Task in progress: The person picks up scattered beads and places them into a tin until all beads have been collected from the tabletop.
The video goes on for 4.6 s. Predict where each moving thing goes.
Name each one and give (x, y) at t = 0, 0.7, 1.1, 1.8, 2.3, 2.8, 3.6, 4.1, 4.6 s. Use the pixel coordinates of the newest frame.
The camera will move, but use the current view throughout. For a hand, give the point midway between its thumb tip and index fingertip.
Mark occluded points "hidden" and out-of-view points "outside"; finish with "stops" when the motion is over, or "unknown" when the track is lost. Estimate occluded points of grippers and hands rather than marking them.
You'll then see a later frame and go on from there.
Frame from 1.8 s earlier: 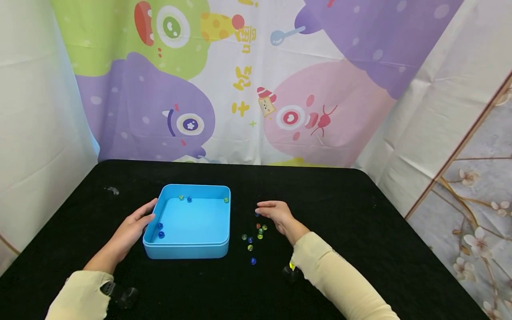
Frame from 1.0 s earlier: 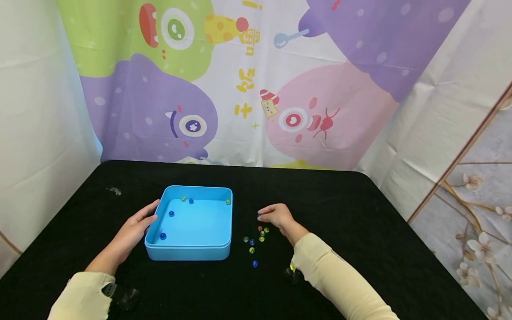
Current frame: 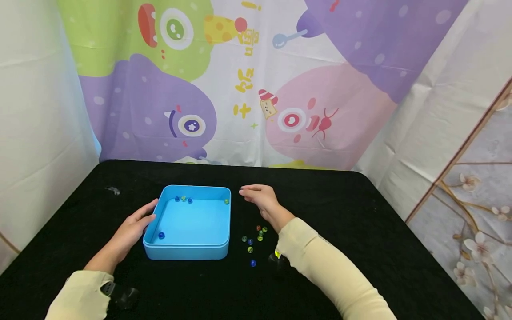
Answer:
blue glass bead: (241, 192) (210, 184) (176, 198) stops
yellow-green glass bead: (265, 229) (265, 229) (265, 229) (265, 229) (265, 229) (264, 228) (261, 210) (249, 196) (229, 185)
right hand: (239, 189) (210, 181) (207, 179) (241, 192) (260, 211) (261, 226) (259, 206) (247, 193) (227, 182)

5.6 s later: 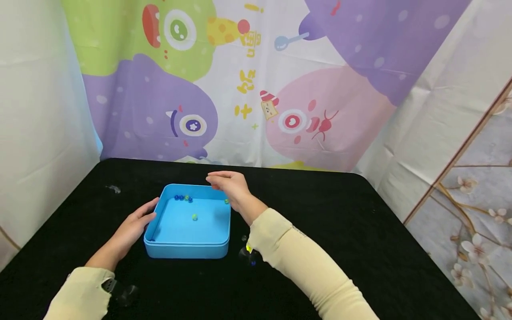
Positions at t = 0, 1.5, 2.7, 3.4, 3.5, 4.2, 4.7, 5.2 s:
red glass bead: hidden (259, 227) (238, 192) (211, 176) (206, 176) (174, 205) stops
right hand: (209, 175) (256, 223) (234, 192) (207, 178) (205, 177) (233, 185) (255, 208) (259, 224)

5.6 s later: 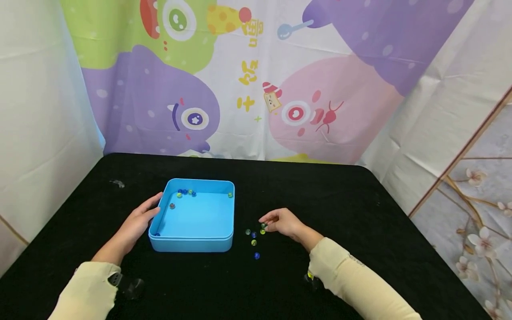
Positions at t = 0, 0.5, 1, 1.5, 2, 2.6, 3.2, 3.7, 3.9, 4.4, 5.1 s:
green glass bead: (263, 226) (261, 215) (249, 200) (227, 190) (207, 184) (180, 199) stops
yellow-green glass bead: (262, 232) (262, 232) (262, 232) (262, 232) (262, 232) (262, 232) (262, 232) (261, 232) (261, 232) (255, 222) (221, 198)
right hand: (261, 222) (258, 211) (247, 195) (226, 186) (208, 180) (229, 183) (256, 209) (259, 227) (259, 226) (253, 217) (224, 195)

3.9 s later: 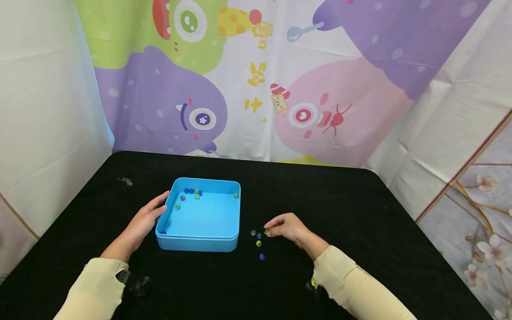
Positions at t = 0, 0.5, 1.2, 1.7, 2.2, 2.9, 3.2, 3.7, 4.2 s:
yellow-green glass bead: (267, 233) (262, 223) (231, 198) (218, 185) (183, 216) stops
blue glass bead: (259, 236) (259, 236) (259, 236) (259, 236) (259, 236) (259, 236) (259, 236) (258, 235) (252, 219)
right hand: (264, 227) (259, 218) (230, 195) (217, 184) (222, 182) (253, 207) (256, 223) (256, 231) (249, 214)

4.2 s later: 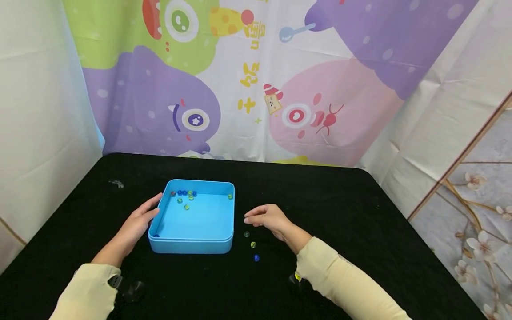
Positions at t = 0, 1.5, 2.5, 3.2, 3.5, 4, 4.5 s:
blue glass bead: (246, 220) (170, 199) stops
dark green glass bead: (246, 235) (246, 235) (246, 235) (248, 230) (245, 213) (231, 193) (209, 177)
right hand: (244, 215) (221, 182) (244, 227) (244, 224) (243, 210) (229, 190) (209, 176)

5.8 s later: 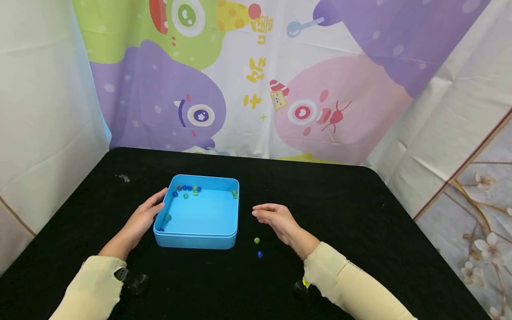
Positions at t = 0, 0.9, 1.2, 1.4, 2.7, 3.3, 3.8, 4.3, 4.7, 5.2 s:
yellow-green glass bead: (257, 240) (257, 240) (256, 239) (254, 231) (221, 175) (184, 208) stops
blue glass bead: (260, 254) (260, 254) (260, 254) (260, 254) (260, 254) (260, 254) (260, 254) (260, 254) (260, 254) (257, 240)
right hand: (252, 207) (254, 234) (253, 233) (252, 224) (219, 173) (234, 176) (250, 200) (256, 229) (258, 248) (255, 235)

